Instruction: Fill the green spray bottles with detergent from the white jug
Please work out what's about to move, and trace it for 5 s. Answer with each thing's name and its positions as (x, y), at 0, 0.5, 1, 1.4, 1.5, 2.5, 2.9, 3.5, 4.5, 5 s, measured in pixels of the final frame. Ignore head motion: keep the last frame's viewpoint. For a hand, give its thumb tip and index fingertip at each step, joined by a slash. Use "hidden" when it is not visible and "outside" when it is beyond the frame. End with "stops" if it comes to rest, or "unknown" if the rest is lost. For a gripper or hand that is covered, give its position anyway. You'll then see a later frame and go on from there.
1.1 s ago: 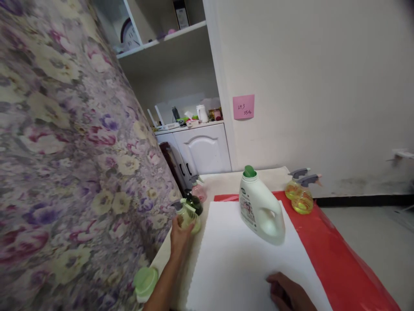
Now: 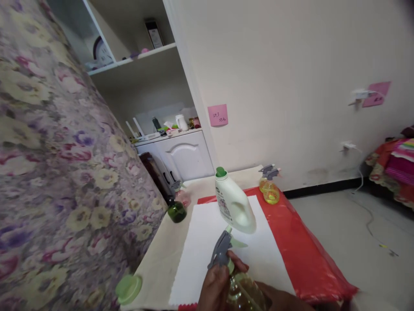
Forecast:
light green spray bottle: (246, 294) (247, 286) (247, 284) (247, 286) (246, 287) (244, 269) stops
grey and green spray head: (221, 250) (223, 247) (222, 248) (220, 246) (219, 246) (186, 248) (173, 261) (187, 263) (182, 227) (188, 237)
left hand: (226, 265)/(238, 260) (226, 262)/(231, 250) (230, 258)/(231, 249) (232, 255)/(236, 248) (233, 254)/(233, 248) (202, 244)/(205, 237) (189, 257)/(188, 249) (185, 266)/(186, 257) (181, 236)/(180, 231) (183, 246)/(186, 240)
right hand: outside/(234, 288) outside/(230, 265) outside/(232, 264) outside/(232, 262) outside/(232, 263) (250, 307)/(243, 252) (249, 297)/(246, 250) (249, 296)/(245, 251) (250, 294)/(245, 251) (247, 290)/(246, 249)

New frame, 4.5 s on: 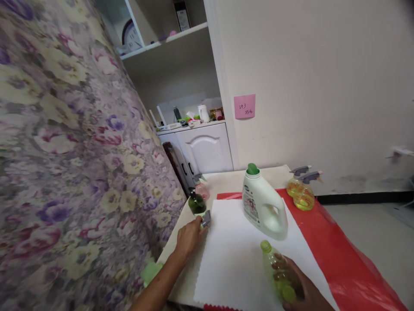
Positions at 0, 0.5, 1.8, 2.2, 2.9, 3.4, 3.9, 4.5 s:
light green spray bottle: (281, 274) (281, 274) (237, 239) (238, 237) (236, 239) (236, 237) (230, 240) (228, 240)
grey and green spray head: (206, 219) (210, 229) stops
white detergent jug: (263, 204) (263, 204) (263, 204) (263, 204) (261, 203) (268, 206) (311, 256) (314, 272)
left hand: (205, 229)/(204, 223) (205, 238)/(207, 232) (226, 246)/(229, 231) (235, 255)/(230, 225) (235, 255)/(230, 225) (232, 248)/(228, 222) (225, 238)/(226, 222) (235, 230)/(237, 217)
right hand: (286, 306)/(275, 255) (286, 302)/(278, 254) (257, 254)/(260, 246) (279, 234)/(286, 223) (265, 204)/(273, 209) (268, 202)/(278, 206) (300, 240)/(313, 238) (296, 258)/(284, 223)

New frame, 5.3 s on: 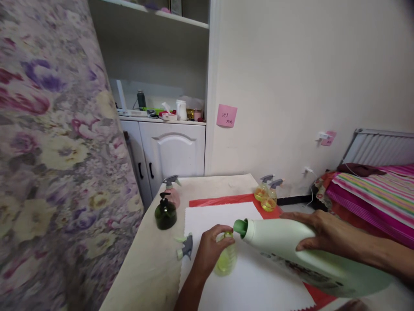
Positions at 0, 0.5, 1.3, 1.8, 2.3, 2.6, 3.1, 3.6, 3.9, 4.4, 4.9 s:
light green spray bottle: (225, 257) (225, 263) stops
white detergent jug: (311, 261) (310, 263) (305, 257) (304, 254) stops

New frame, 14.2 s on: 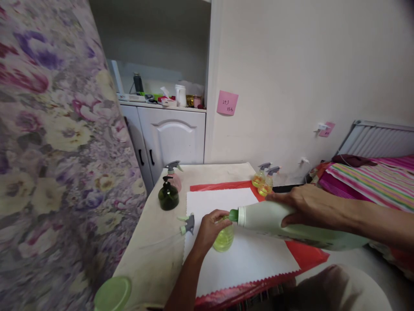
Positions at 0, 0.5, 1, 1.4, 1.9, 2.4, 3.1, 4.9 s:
white detergent jug: (293, 223) (293, 223) (293, 223) (293, 223) (296, 229) (289, 226) (234, 200) (233, 200)
right hand: (286, 219)/(267, 199) (285, 219)/(267, 200) (285, 220)/(265, 198) (286, 219)/(267, 200) (286, 222)/(269, 202) (285, 210)/(274, 194) (245, 195)/(245, 186) unknown

